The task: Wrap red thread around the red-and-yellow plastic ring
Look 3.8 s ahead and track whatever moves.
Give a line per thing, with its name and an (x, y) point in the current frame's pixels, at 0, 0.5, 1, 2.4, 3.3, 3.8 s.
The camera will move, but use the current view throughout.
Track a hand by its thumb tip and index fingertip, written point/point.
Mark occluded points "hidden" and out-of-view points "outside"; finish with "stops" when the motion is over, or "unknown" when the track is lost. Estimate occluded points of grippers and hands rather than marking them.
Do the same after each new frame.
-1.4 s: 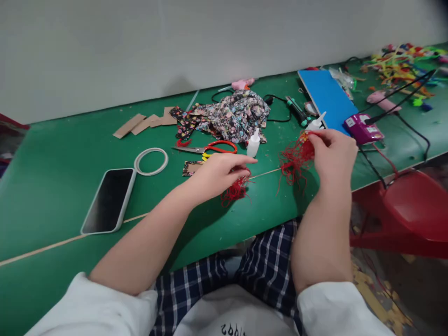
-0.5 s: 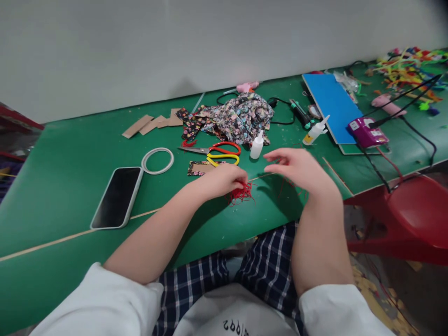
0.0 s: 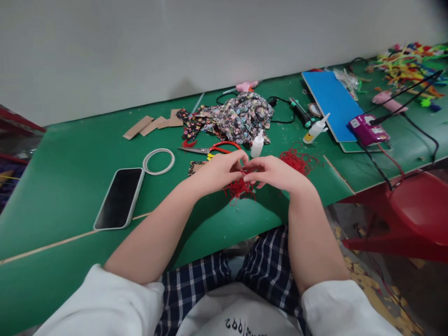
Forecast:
large red thread bundle: (295, 162) (295, 162) (290, 164) hidden (283, 161) (290, 157)
left hand: (243, 175)/(247, 169) (242, 179)/(242, 179) (243, 185)/(241, 185) (245, 183)/(245, 179) stops
right hand: (244, 177)/(243, 175) (267, 158)/(268, 161) (292, 167)/(291, 158) unknown

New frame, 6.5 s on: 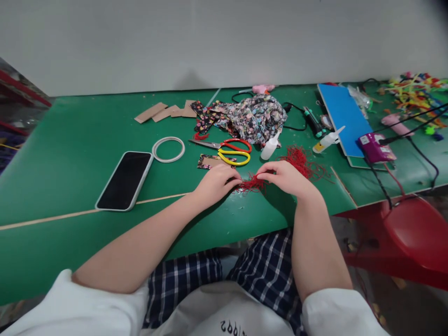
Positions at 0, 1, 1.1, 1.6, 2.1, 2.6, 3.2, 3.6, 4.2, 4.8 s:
left hand: (241, 181)/(239, 182) (242, 169)/(238, 172) (243, 170)/(238, 173) (235, 160)/(233, 166) (239, 163)/(236, 168) (239, 164)/(235, 169) (231, 163)/(232, 166) (247, 183)/(247, 156) (240, 172)/(241, 173) (235, 163)/(236, 169)
right hand: (257, 176)/(256, 180) (245, 174)/(239, 168) (242, 174)/(236, 167) (242, 172)/(241, 175) (239, 172)/(238, 177) (240, 172)/(241, 176) (248, 166)/(247, 170) (244, 174)/(241, 178) (244, 171)/(243, 175) (238, 171)/(238, 167)

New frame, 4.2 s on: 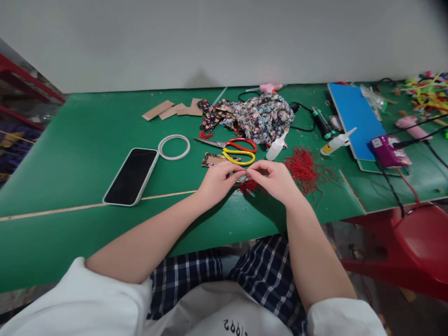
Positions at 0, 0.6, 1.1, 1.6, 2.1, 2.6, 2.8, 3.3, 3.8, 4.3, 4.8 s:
left hand: (245, 172)/(246, 174) (240, 163)/(241, 169) (244, 170)/(247, 171) (244, 173)/(247, 173) (244, 171)/(246, 173) (245, 166)/(249, 171) (248, 168)/(247, 175) (245, 166)/(244, 170) (246, 169)/(246, 172) (241, 169)/(239, 176) (240, 168)/(239, 173)
right hand: (249, 172)/(247, 175) (243, 171)/(243, 167) (246, 166)/(244, 167) (245, 168)/(244, 169) (247, 166)/(246, 169) (245, 169)/(242, 170) (246, 168)/(245, 170) (247, 167)/(244, 162) (246, 169)/(243, 169) (248, 170)/(247, 166) (249, 174)/(249, 167)

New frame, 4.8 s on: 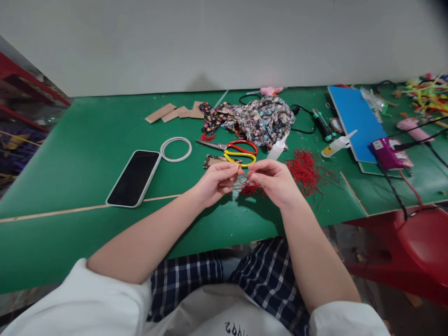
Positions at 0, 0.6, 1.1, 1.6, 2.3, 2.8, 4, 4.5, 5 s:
right hand: (250, 176)/(250, 169) (246, 172)/(245, 169) (246, 172)/(245, 170) (249, 170)/(251, 168) (245, 170)/(244, 182) (240, 174)/(238, 178) (248, 168)/(243, 170) (247, 169)/(245, 171) (247, 170)/(247, 172)

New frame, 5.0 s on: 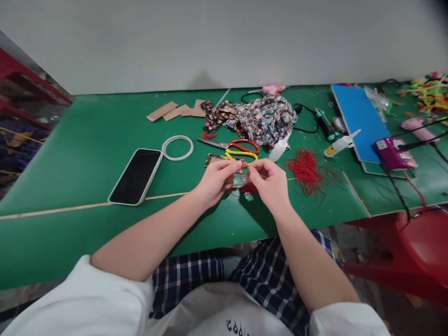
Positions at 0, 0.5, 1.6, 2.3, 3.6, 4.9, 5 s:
red thread strand: (244, 168) (242, 168) (272, 141) (276, 148) (278, 147) (275, 168) (272, 174)
left hand: (243, 163)/(246, 166) (242, 161)/(244, 165) (267, 144)/(271, 150) (275, 150)/(277, 158) (274, 151)/(274, 160) (158, 170)/(134, 148) (157, 172)/(136, 154)
right hand: (248, 169)/(249, 171) (250, 169)/(244, 172) (269, 150)/(267, 137) (281, 149)/(278, 149) (292, 138)/(289, 143) (293, 149)/(290, 152) (286, 159)/(284, 161)

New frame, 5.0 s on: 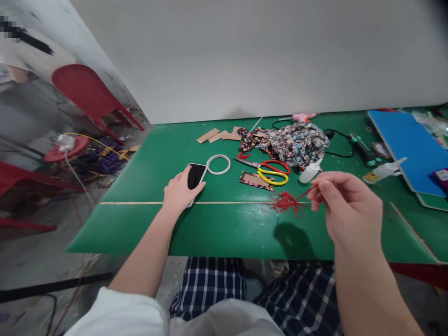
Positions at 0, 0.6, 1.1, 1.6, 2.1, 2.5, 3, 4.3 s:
red thread strand: (307, 191) (300, 192) (297, 192) (298, 193) (298, 193) (298, 193) (297, 193) (303, 192)
left hand: (204, 182)/(191, 167) (200, 191)/(192, 179) (196, 190)/(187, 174) (198, 188)/(189, 173) (199, 189)/(193, 177) (198, 189)/(194, 177) (198, 189)/(190, 176) (203, 178)/(193, 162)
right hand: (321, 180)/(319, 181) (309, 186)/(309, 185) (306, 187)/(305, 185) (306, 185)/(306, 186) (306, 186)/(305, 186) (304, 186)/(304, 186) (304, 187)/(304, 186) (313, 181)/(311, 182)

